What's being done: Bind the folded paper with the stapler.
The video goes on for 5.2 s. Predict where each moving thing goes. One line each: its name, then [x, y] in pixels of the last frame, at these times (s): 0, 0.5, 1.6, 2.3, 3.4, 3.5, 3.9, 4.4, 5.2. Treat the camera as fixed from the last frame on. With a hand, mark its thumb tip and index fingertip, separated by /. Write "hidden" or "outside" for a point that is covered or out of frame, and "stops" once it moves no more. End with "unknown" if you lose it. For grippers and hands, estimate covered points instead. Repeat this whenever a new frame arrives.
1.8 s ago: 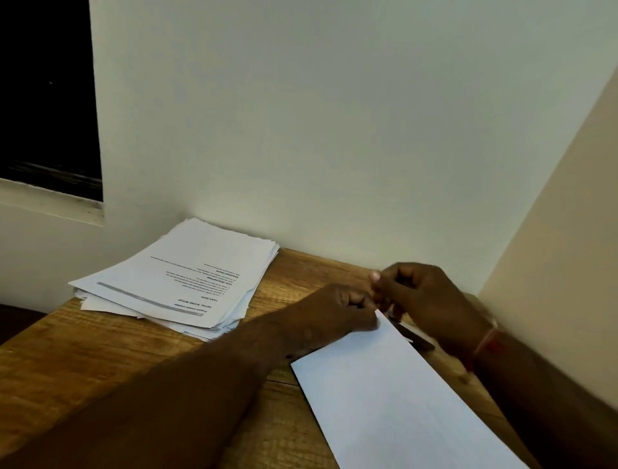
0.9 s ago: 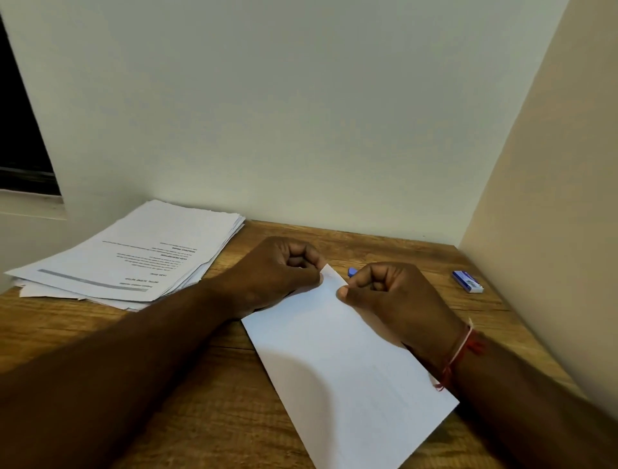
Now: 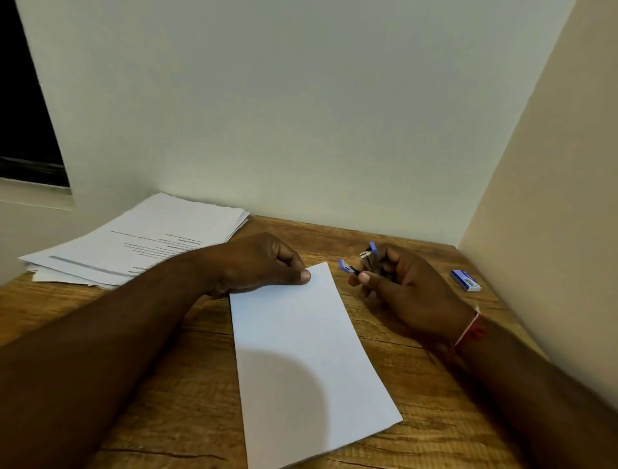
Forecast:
folded white paper: [304, 358] [305, 376] stops
small blue and metal stapler: [369, 269] [358, 267] [360, 265] [369, 263] [363, 263] [363, 263] [364, 261] [368, 259] [370, 255]
left hand: [306, 275]/[299, 284] [328, 287]/[330, 264] [313, 270]/[315, 277] [316, 267]/[315, 269] [356, 246]/[357, 241] [357, 244]/[358, 242] [357, 243]/[359, 238] [357, 242]/[359, 237] [351, 265]/[340, 195]
right hand: [365, 275]/[361, 269] [349, 278]/[352, 265] [347, 263]/[345, 269] [359, 260]/[344, 266] [352, 261]/[341, 272] [356, 254]/[337, 266] [359, 255]/[338, 267] [364, 255]/[341, 263] [368, 249]/[347, 259]

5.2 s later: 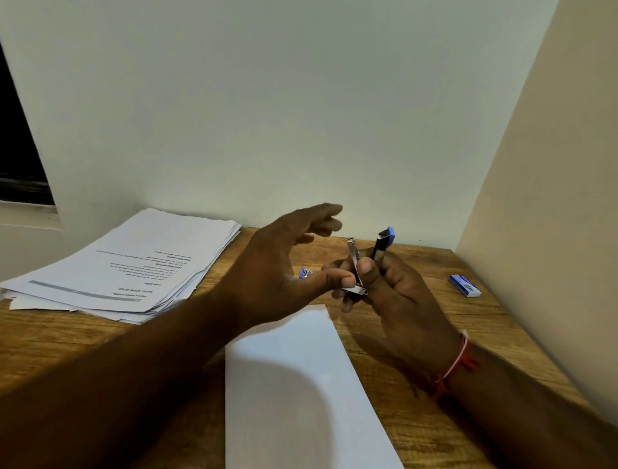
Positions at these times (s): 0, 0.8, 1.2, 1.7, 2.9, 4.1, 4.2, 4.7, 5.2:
folded white paper: [299, 398] [299, 398] [299, 398] [296, 420] [326, 402] [348, 411] [349, 410] [328, 385] [294, 359]
small blue and metal stapler: [365, 267] [341, 297] [342, 297] [365, 288] [367, 301] [357, 303] [364, 298] [369, 294] [367, 304]
left hand: [346, 278]/[332, 206] [348, 280]/[339, 302] [343, 284]/[336, 299] [313, 357]/[292, 297] [322, 310]/[319, 298] [345, 325]/[326, 325] [330, 337]/[331, 322] [321, 282]/[320, 289] [307, 268]/[318, 257]
right hand: [363, 260]/[342, 272] [338, 297]/[329, 290] [340, 297]/[329, 303] [364, 272]/[355, 292] [361, 278]/[361, 297] [349, 279]/[356, 301] [355, 273]/[360, 293] [354, 292]/[372, 291] [357, 264]/[356, 277]

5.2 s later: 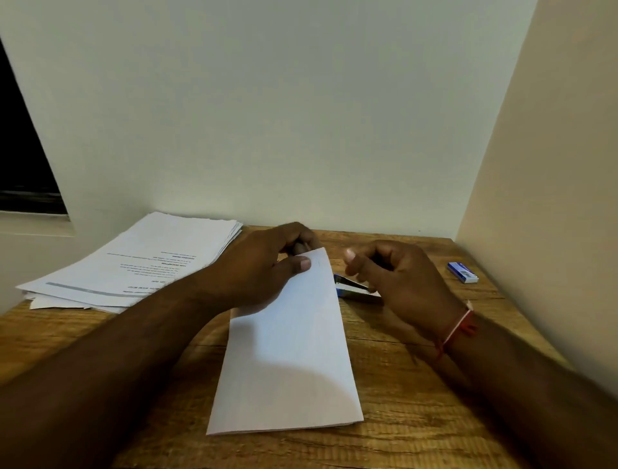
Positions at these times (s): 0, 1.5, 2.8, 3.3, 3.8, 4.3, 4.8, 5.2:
folded white paper: [288, 343] [301, 313] [306, 316] [304, 292] [296, 301] [303, 265] [291, 258] [292, 260]
small blue and metal stapler: [357, 290] [357, 290] [357, 290] [357, 290] [357, 290] [357, 290] [356, 273] [369, 258]
left hand: [304, 260]/[313, 250] [330, 253]/[334, 258] [331, 246]/[331, 262] [318, 235]/[292, 199] [307, 243]/[297, 232] [303, 259]/[301, 245] [288, 251]/[288, 241] [289, 253]/[290, 242]
right hand: [349, 254]/[350, 267] [347, 262]/[346, 241] [352, 251]/[342, 264] [359, 247]/[354, 248] [358, 256]/[357, 262] [387, 231]/[376, 240] [351, 270]/[351, 273] [372, 250]/[358, 251]

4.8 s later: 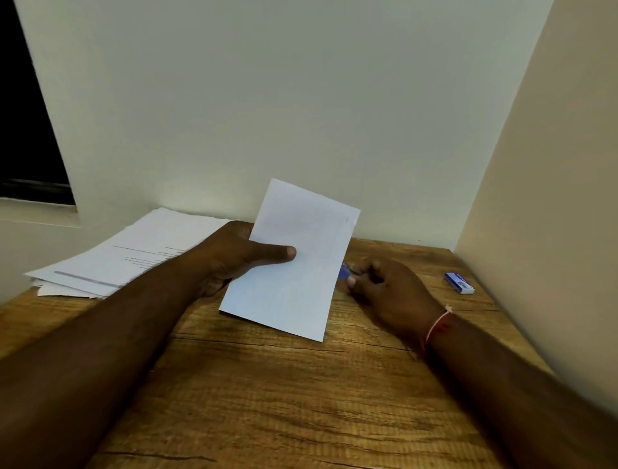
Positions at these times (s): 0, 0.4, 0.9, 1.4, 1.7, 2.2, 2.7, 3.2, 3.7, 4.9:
folded white paper: [293, 259] [294, 262] [298, 270] [301, 273] [304, 278] [303, 279] [291, 313] [291, 325] [300, 323] [300, 343]
small blue and metal stapler: [355, 278] [369, 263] [365, 268] [359, 276] [361, 276] [360, 272] [337, 281] [331, 284] [331, 282] hidden
left hand: [290, 252]/[291, 243] [291, 255]/[292, 244] [296, 261]/[297, 247] [300, 264]/[299, 249] [303, 263]/[302, 248] [305, 263]/[302, 246] [338, 300]/[324, 263] [334, 287]/[318, 266] [335, 296]/[323, 266] [313, 289]/[306, 272]
right hand: [350, 275]/[351, 278] [372, 255]/[358, 257] [367, 263]/[356, 256] [359, 267]/[352, 274] [358, 268]/[354, 274] [355, 267]/[356, 272] [337, 288]/[334, 276] [334, 289]/[332, 278] [332, 286]/[330, 275] [317, 295]/[321, 296]

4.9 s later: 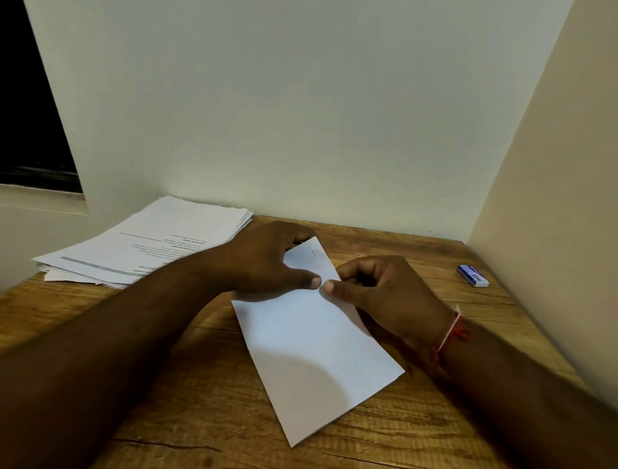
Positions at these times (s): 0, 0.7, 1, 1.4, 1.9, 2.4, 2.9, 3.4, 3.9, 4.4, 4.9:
folded white paper: [309, 334] [334, 298] [331, 264] [334, 252] [334, 226] [337, 212] [315, 195] [314, 200] [322, 191] [337, 191] [350, 192]
small blue and metal stapler: hidden hidden [381, 283] [381, 283] [381, 283] [381, 283] [363, 278] [368, 279] [362, 262] [340, 265] [335, 263]
left hand: [322, 278]/[315, 261] [322, 239]/[302, 204] [333, 262]/[323, 241] [315, 247]/[304, 224] [294, 214]/[284, 206] [320, 239]/[312, 217] [302, 223]/[292, 215] [302, 223]/[292, 217] [304, 219]/[299, 213] [313, 222]/[307, 209] [322, 226]/[314, 205]
right hand: [326, 285]/[331, 286] [356, 256]/[360, 264] [366, 247]/[374, 256] [392, 235]/[373, 246] [385, 242]/[380, 248] [387, 238]/[383, 245] [359, 273]/[367, 270] [353, 288]/[356, 281] [368, 251]/[355, 249] [345, 272]/[335, 258] [345, 269]/[336, 254]

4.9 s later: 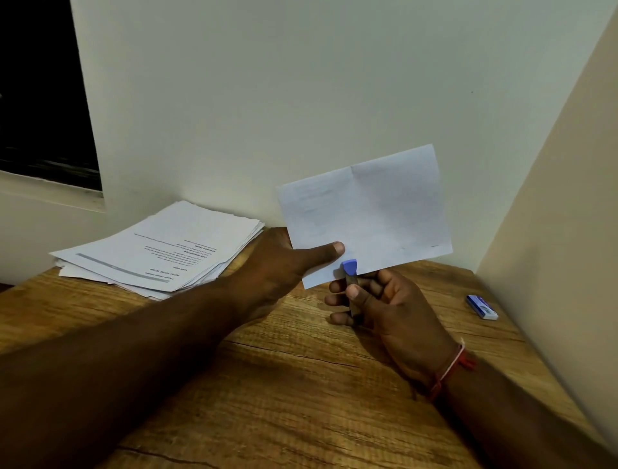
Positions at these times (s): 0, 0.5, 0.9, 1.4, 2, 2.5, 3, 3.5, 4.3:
folded white paper: [365, 215] [366, 217] [364, 217] [360, 219] [364, 215] [370, 232] [399, 227] [396, 238] [354, 257]
small blue and metal stapler: [352, 289] [355, 285] [360, 284] [358, 284] [352, 279] [399, 282] [430, 286] [449, 287] [427, 278]
left hand: [335, 246]/[328, 224] [339, 247]/[326, 227] [338, 244]/[327, 226] [355, 266]/[340, 233] [351, 248]/[337, 228] [352, 269]/[339, 234] [335, 245]/[319, 201] [335, 279]/[345, 241] [346, 243]/[347, 249]
right hand: [354, 291]/[347, 275] [361, 288]/[353, 277] [364, 285]/[356, 275] [361, 285]/[355, 283] [360, 281]/[350, 276] [365, 270]/[373, 287] [394, 259]/[398, 275] [399, 264]/[403, 275] [368, 276]/[368, 280]

